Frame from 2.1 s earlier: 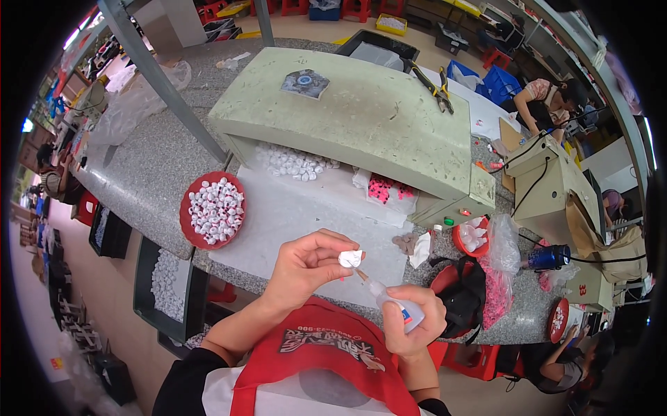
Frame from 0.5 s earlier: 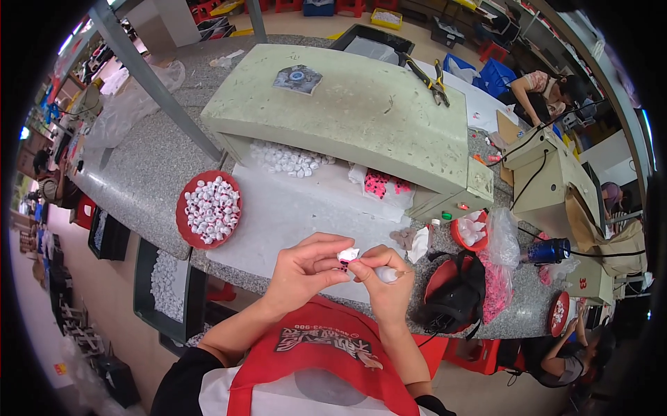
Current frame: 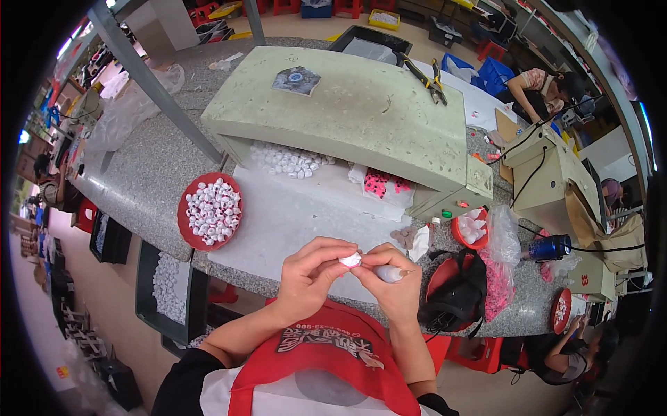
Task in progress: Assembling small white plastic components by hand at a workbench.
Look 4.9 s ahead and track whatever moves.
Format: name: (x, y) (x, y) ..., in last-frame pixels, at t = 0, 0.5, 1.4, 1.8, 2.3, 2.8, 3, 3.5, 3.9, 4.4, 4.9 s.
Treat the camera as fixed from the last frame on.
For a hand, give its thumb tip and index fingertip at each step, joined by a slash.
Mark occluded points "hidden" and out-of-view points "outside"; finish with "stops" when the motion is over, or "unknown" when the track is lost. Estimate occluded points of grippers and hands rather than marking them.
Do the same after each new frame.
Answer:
small glue bottle: (389, 274) (380, 263) (383, 263) (384, 259) (335, 253) (371, 267) (378, 265) (396, 261) (392, 276) stops
white plastic component: (350, 260) (349, 244) (346, 255) (348, 249) (304, 248) hidden hidden hidden hidden hidden hidden
handful of white plastic components: hidden hidden hidden hidden hidden hidden hidden hidden (298, 224) (307, 209) (307, 209)
left hand: (344, 266)/(354, 252) (339, 246)/(342, 227) (343, 265)/(344, 248) (343, 258)/(344, 242) (297, 248)/(297, 240) (313, 160)/(307, 150) (325, 148)/(319, 137) (328, 166)/(330, 154) (327, 206)/(319, 184) (318, 229)/(320, 215) (343, 230)/(350, 215)
right hand: (355, 270)/(363, 262) (353, 255)/(360, 243) (352, 258)/(351, 248) (355, 251)/(354, 242) (319, 250)/(320, 251) (353, 262)/(354, 261) (381, 266)/(381, 266) (378, 253)/(379, 253) (374, 266)/(374, 266) (368, 270)/(369, 269) (374, 278)/(385, 262)

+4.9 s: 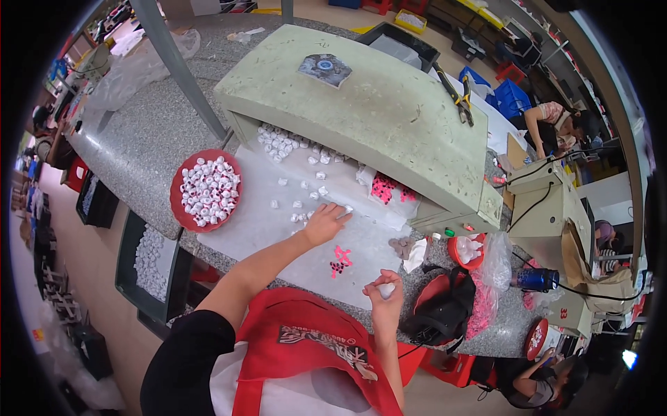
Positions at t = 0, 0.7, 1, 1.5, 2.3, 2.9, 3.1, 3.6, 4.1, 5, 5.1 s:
small glue bottle: (386, 289) (426, 290) (419, 315) (412, 318) (411, 320) (411, 321) (415, 319) (415, 309) (350, 256) (400, 295) (398, 298)
white plastic component: (348, 210) (364, 239) (366, 249) (368, 258) (364, 258) (366, 259) (364, 256) (359, 256) (324, 239) (369, 270) (366, 273)
left hand: (340, 229)/(350, 216) (356, 244)/(367, 224) (363, 260)/(368, 232) (366, 270)/(370, 242) (358, 270)/(366, 247) (361, 272)/(365, 244) (361, 271)/(364, 243) (353, 272)/(358, 244) (325, 254)/(327, 231) (358, 278)/(371, 261) (357, 283)/(372, 265)
right hand: (369, 286)/(383, 272) (420, 292)/(430, 274) (409, 314)/(423, 298) (397, 312)/(415, 301) (397, 311)/(413, 301) (397, 314)/(414, 304) (400, 310)/(417, 301) (406, 298)/(414, 289) (349, 254)/(351, 251) (374, 282)/(381, 277) (372, 284)/(381, 278)

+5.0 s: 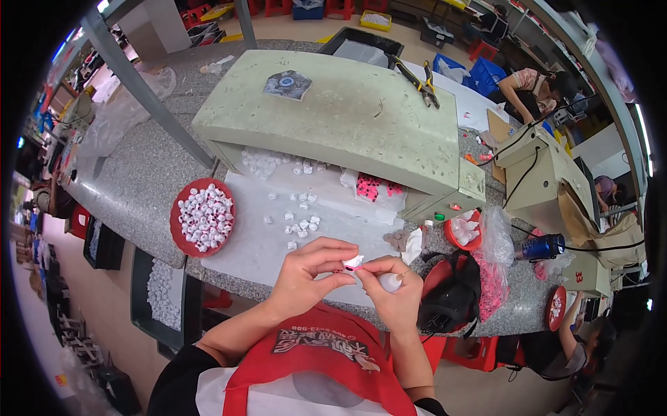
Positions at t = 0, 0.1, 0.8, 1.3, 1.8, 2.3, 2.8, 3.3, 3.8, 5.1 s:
small glue bottle: (389, 282) (387, 285) (387, 285) (391, 294) (342, 266) (348, 261) (399, 300) (393, 306) stops
white plastic component: (352, 262) (350, 265) (354, 274) (350, 285) (315, 265) hidden hidden hidden hidden hidden
white plastic component: (268, 219) (268, 219) (268, 219) (268, 219) (268, 219) (263, 217) (336, 245) (339, 254) stops
left hand: (344, 271)/(352, 253) (343, 275)/(353, 256) (348, 279)/(356, 264) (342, 293)/(349, 269) (310, 268)/(313, 260) (270, 223)/(270, 211) (335, 258)/(336, 228) (338, 267)/(337, 241) (332, 267)/(334, 245) (332, 269)/(333, 243)
right hand: (360, 273)/(366, 267) (358, 275)/(366, 267) (357, 280)/(364, 270) (351, 292)/(360, 275) (320, 267)/(322, 266) (331, 264)/(341, 253) (387, 294)/(403, 275) (378, 301)/(391, 288) (372, 301)/(385, 290) (382, 301)/(388, 289)

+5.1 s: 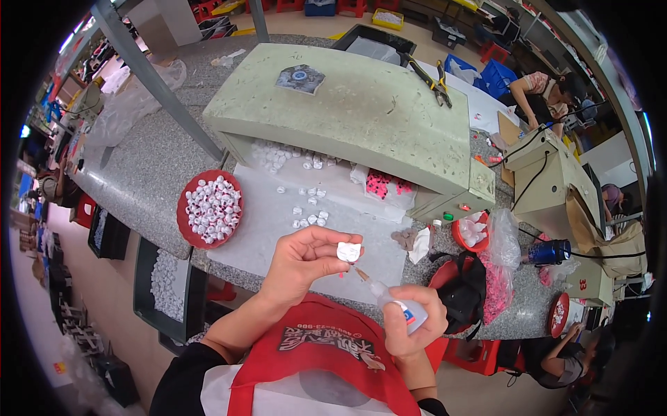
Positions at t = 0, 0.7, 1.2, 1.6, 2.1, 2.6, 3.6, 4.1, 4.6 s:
small glue bottle: (401, 309) (367, 254) (397, 274) (391, 283) (383, 259) (380, 261) (399, 258) (405, 309) (399, 308)
white plastic component: (349, 252) (327, 244) (356, 257) (354, 267) (349, 246) (343, 261) hidden hidden hidden
white plastic component: (280, 189) (280, 189) (280, 189) (280, 189) (280, 189) (280, 189) (330, 199) (349, 248) (349, 253)
left hand: (341, 264)/(344, 238) (324, 257)/(322, 234) (347, 268)/(354, 250) (347, 275)/(356, 255) (346, 256)/(353, 241) (339, 268)/(342, 255) (330, 209)/(331, 198) (348, 262)/(347, 236) (345, 265)/(348, 240)
right hand: (392, 298)/(399, 286) (361, 258)/(362, 253) (367, 268)/(373, 264) (361, 276)/(365, 263) (357, 262)/(364, 248) (348, 265)/(351, 256) (380, 258)/(393, 249) (389, 302)/(406, 287) (383, 300)/(397, 287)

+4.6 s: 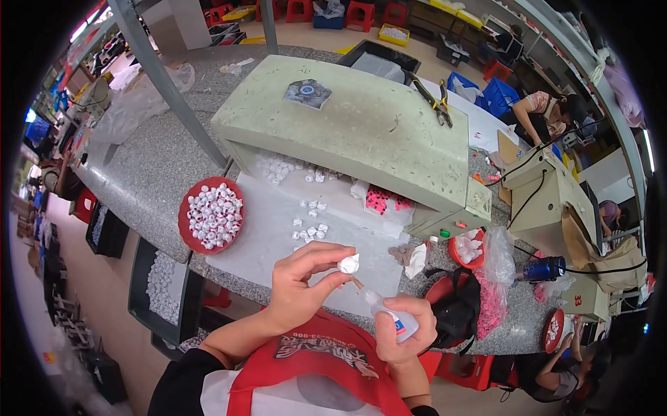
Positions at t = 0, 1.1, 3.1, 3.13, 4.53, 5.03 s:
small glue bottle: (394, 318) (399, 313) (387, 289) (387, 289) (382, 263) (392, 312)
white plastic component: (303, 204) (303, 204) (303, 204) (303, 204) (331, 227) (344, 253)
left hand: (344, 276)/(348, 253) (340, 274)/(345, 248) (346, 279)/(356, 265) (346, 278)/(355, 265) (316, 220)/(332, 216) (341, 265)/(343, 240)
right hand: (379, 310)/(393, 299) (386, 308)/(395, 298) (356, 282)/(362, 272) (355, 281)/(362, 272) (370, 271)/(389, 249) (376, 306)/(390, 292)

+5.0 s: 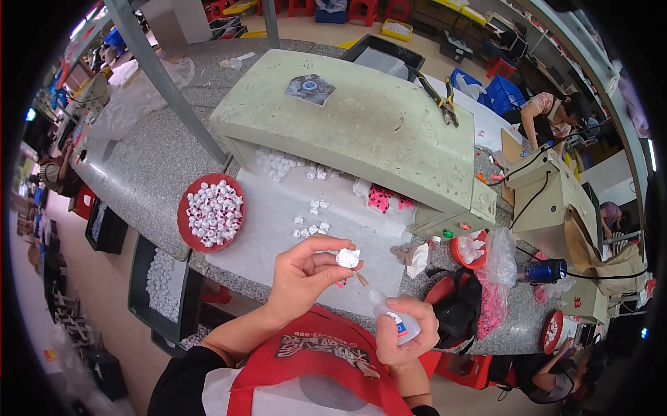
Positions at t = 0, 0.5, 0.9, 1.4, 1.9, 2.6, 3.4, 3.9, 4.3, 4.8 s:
small glue bottle: (396, 319) (393, 317) (398, 317) (403, 319) (391, 266) (384, 254) (392, 295) (389, 295) (394, 293) (393, 284)
white plastic component: (348, 258) (351, 260) (351, 260) (350, 261) (328, 251) (326, 249) (358, 277) (356, 277) (361, 275) (358, 261)
tiny pink and black insert: hidden hidden hidden hidden hidden (356, 250) (359, 283) (359, 282) (358, 281) (358, 264)
left hand: (345, 270)/(346, 244) (346, 271)/(350, 249) (345, 274)/(346, 248) (342, 275)/(345, 248) (324, 265)/(325, 240) (326, 263)/(325, 240) (349, 285)/(359, 266) (350, 281)/(360, 268) (349, 283)/(363, 260) (347, 263)/(356, 245)
right hand: (380, 312)/(394, 299) (380, 309)/(389, 297) (384, 310)/(394, 299) (387, 315)/(397, 303) (385, 270)/(389, 260) (359, 256)/(360, 253) (358, 289)/(367, 271) (358, 285)/(365, 273) (365, 286)/(370, 271) (365, 275)/(375, 260)

